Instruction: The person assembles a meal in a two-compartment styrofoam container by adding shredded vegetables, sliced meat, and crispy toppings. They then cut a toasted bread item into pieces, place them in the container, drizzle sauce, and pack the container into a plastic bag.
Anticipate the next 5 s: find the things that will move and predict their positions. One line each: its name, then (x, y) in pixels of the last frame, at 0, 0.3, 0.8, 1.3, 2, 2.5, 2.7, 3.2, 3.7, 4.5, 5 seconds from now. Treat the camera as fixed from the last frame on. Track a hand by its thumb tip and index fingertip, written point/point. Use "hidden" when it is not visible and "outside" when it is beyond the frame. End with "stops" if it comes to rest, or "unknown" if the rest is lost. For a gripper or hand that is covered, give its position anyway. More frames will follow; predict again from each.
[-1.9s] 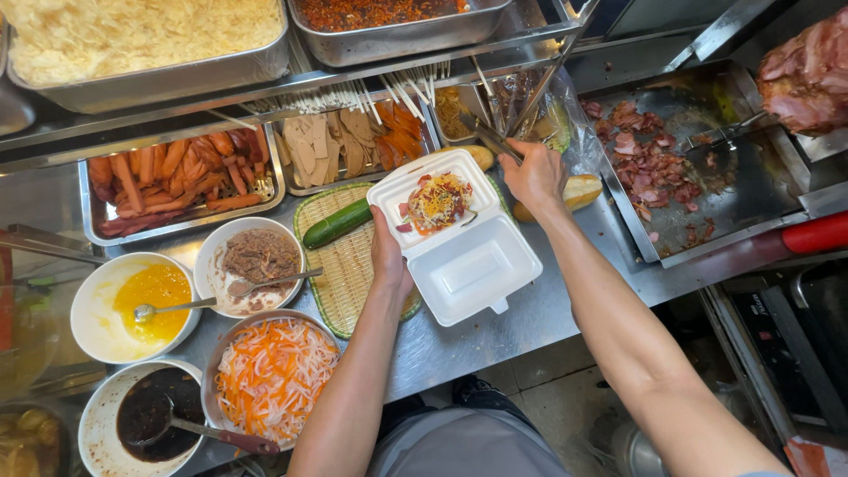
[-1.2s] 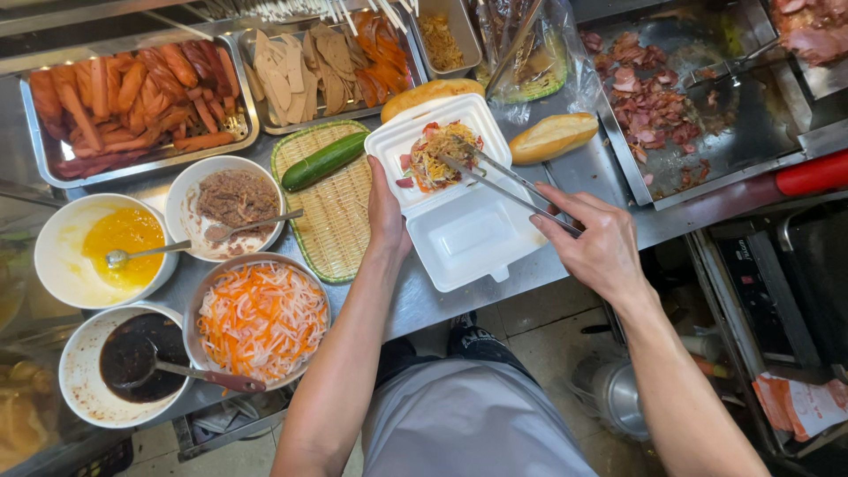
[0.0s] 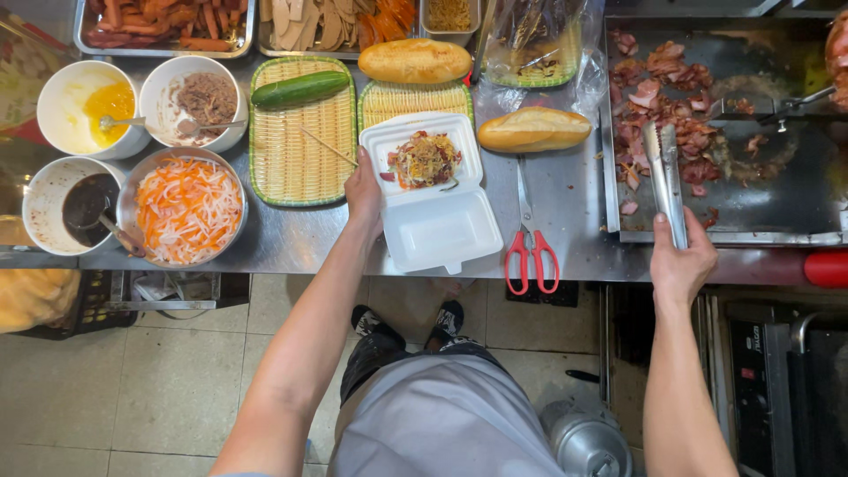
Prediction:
white styrofoam clamshell container: (431, 193) (430, 196) (446, 135) stops
metal tongs: (666, 186) (664, 184) (659, 184) (681, 135) stops
clear plastic jar of crispy topping: hidden hidden hidden hidden hidden outside outside (210, 100) (339, 169) (373, 162) (362, 154)
pale pink jar lid: hidden hidden hidden hidden hidden hidden hidden (423, 27) (438, 91) (379, 108) (379, 108)
small white plastic spoon: hidden hidden hidden hidden hidden hidden hidden (242, 124) (307, 129) (370, 134) (324, 127)
left hand: (361, 150)/(389, 159) (366, 145)/(392, 164) (368, 149)/(366, 150) (243, 120)/(244, 103) outside outside outside (215, 162)/(147, 89) (261, 154)/(327, 155) (297, 137)/(340, 130) (282, 133)/(326, 126)
right hand: (661, 215)/(682, 205) (659, 215)/(680, 205) (653, 222)/(682, 207) (413, 90)/(424, 79) unknown

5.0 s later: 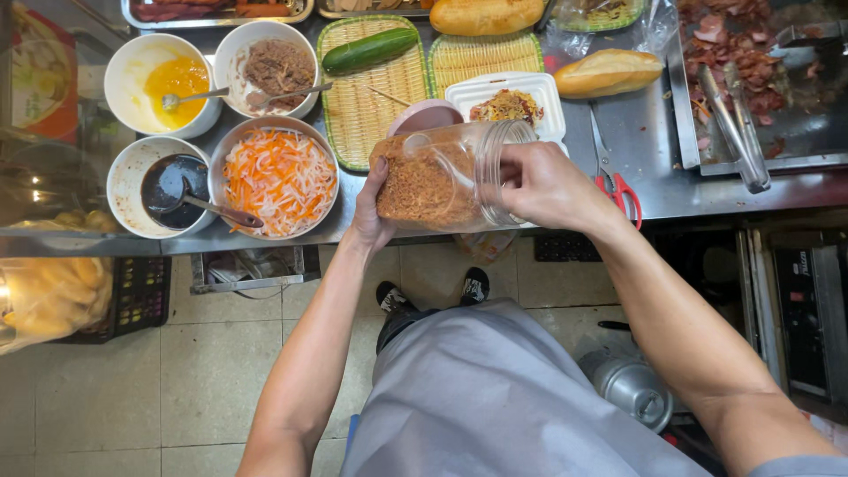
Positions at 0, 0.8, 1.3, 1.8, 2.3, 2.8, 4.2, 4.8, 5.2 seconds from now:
clear plastic jar of crispy topping: (450, 176) (436, 159) (423, 145) (426, 147) (446, 159) (432, 147) (463, 177) (269, 202) outside
pale pink jar lid: (425, 123) (425, 123) (425, 123) (425, 123) (425, 123) hidden (554, 123) (360, 48) outside
small white plastic spoon: (444, 159) (491, 131) (546, 114) (546, 85) (482, 149) (519, 102) (466, 173) (250, 175) outside
left hand: (380, 163)/(408, 150) (363, 166)/(406, 152) (354, 163)/(393, 148) (357, 162)/(386, 146) (376, 158)/(406, 147) (360, 157)/(403, 148) (364, 178)/(452, 157) (218, 264)/(216, 194) outside
right hand: (480, 196)/(478, 179) (528, 124)/(524, 131) (561, 123)/(564, 118) (572, 119)/(573, 107) (521, 151)/(518, 149) (560, 102)/(554, 111) (533, 108)/(482, 100) (275, 175)/(210, 38) outside

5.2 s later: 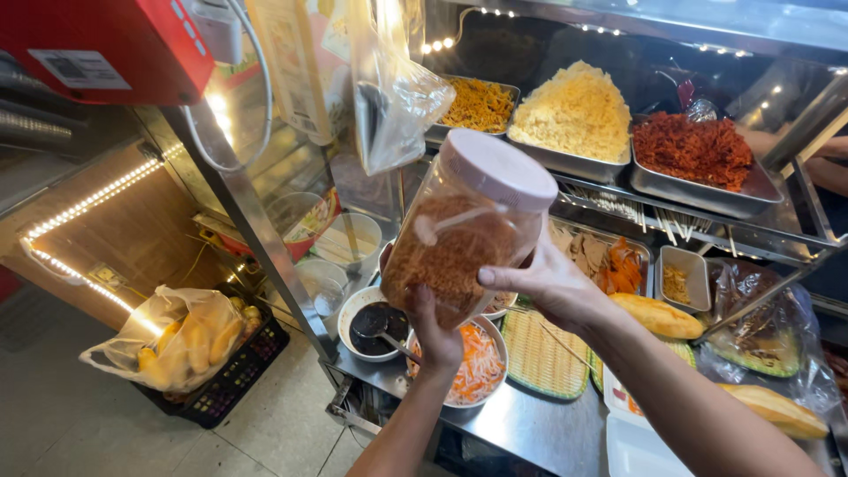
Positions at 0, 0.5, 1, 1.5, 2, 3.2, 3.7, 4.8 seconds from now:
left hand: (421, 291)/(398, 256) (395, 139)/(425, 123) (412, 178)/(444, 187) (541, 258)/(565, 261) (733, 460)/(733, 446) outside outside outside

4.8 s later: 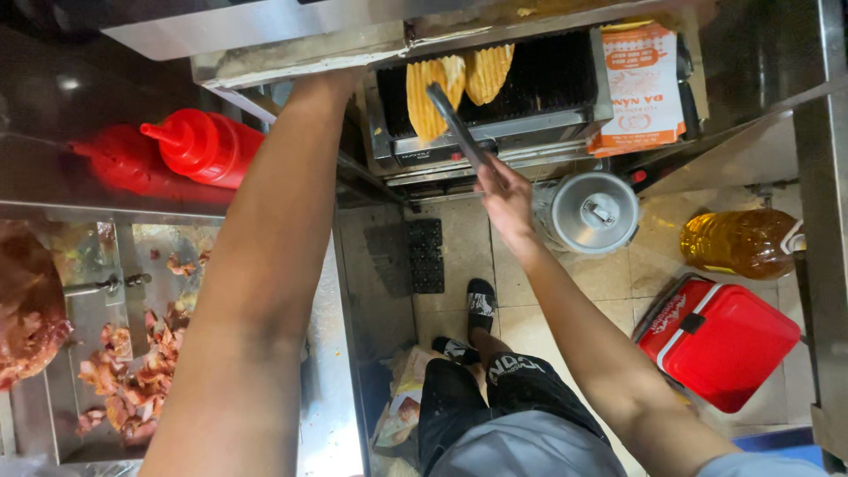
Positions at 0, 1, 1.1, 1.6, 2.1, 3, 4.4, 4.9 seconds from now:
metal tongs: (464, 136) (305, 420) outside outside outside outside outside outside
flat ridged toasted bread: (435, 95) (204, 343) (40, 444) outside outside outside outside outside
left hand: (388, 38)/(376, 14) (322, 371)/(327, 338) (259, 459)/(276, 425) outside outside outside outside outside
right hand: (481, 172)/(483, 156) (382, 448)/(371, 406) outside/(268, 467) outside outside outside outside outside

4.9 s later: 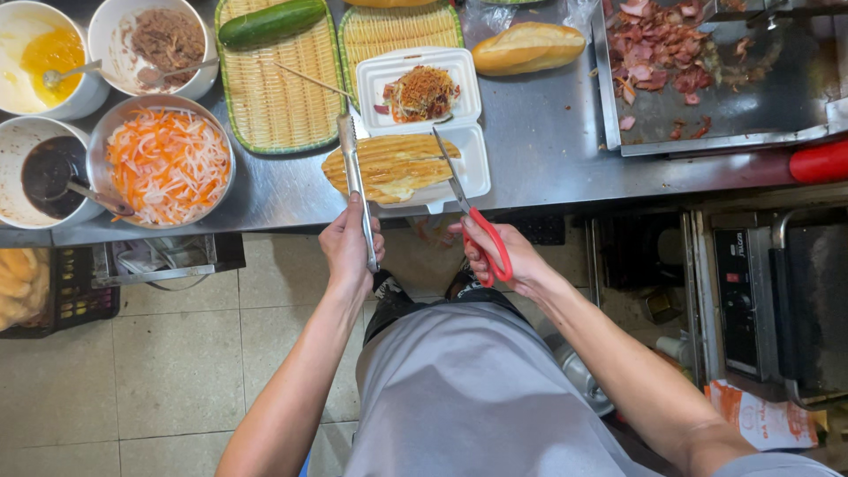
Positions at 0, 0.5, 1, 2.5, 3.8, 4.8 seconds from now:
metal tongs: (358, 189) (352, 182) (384, 184) (384, 178) (416, 176) (395, 167)
flat ridged toasted bread: (391, 167) (382, 156) (411, 164) (394, 154) (421, 154) (428, 167)
left hand: (354, 194)/(371, 219) (348, 187)/(367, 208) (379, 187)/(394, 205) (383, 184)/(398, 197) (415, 184)/(431, 200) (387, 175)/(395, 197)

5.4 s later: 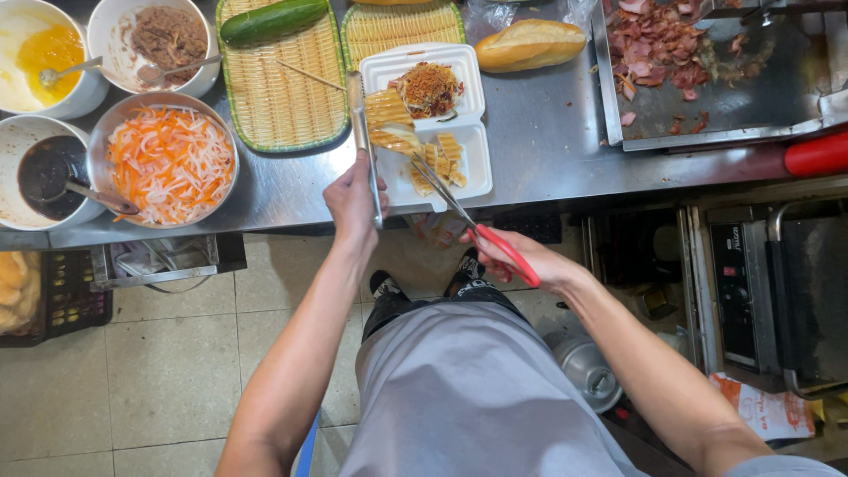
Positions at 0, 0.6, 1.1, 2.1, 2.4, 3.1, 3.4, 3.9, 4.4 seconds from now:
metal tongs: (366, 148) (404, 184) (403, 177) (386, 220) (383, 227) (387, 159) (539, 162) (751, 261) (739, 363)
sandwich press lid with black handle: (811, 294) (811, 294) (811, 294) (811, 294) (811, 294) (811, 294) (811, 294) (811, 294) (846, 298)
flat ridged toasted bread: (391, 122) (428, 156) (417, 155) (421, 156) (430, 171) (430, 171) (430, 171) (430, 171) hidden
red-handled scissors: (474, 225) (453, 203) (449, 208) (445, 211) (445, 207) (562, 164) (537, 176) (537, 176) hidden
left hand: (365, 154)/(383, 169) (403, 187)/(420, 206) (402, 182)/(419, 195) (378, 224)/(390, 237) (375, 228)/(385, 251) (378, 191)/(370, 193) (540, 178)/(540, 189) (733, 255)/(735, 232) (754, 277)/(765, 260)
right hand: (478, 236)/(459, 239) (454, 211)/(438, 229) (453, 219)/(435, 235) (449, 220)/(435, 238) (444, 218)/(436, 236) (536, 188)/(576, 177) (566, 189)/(561, 182) (742, 301)/(725, 286) (745, 396)/(725, 383)

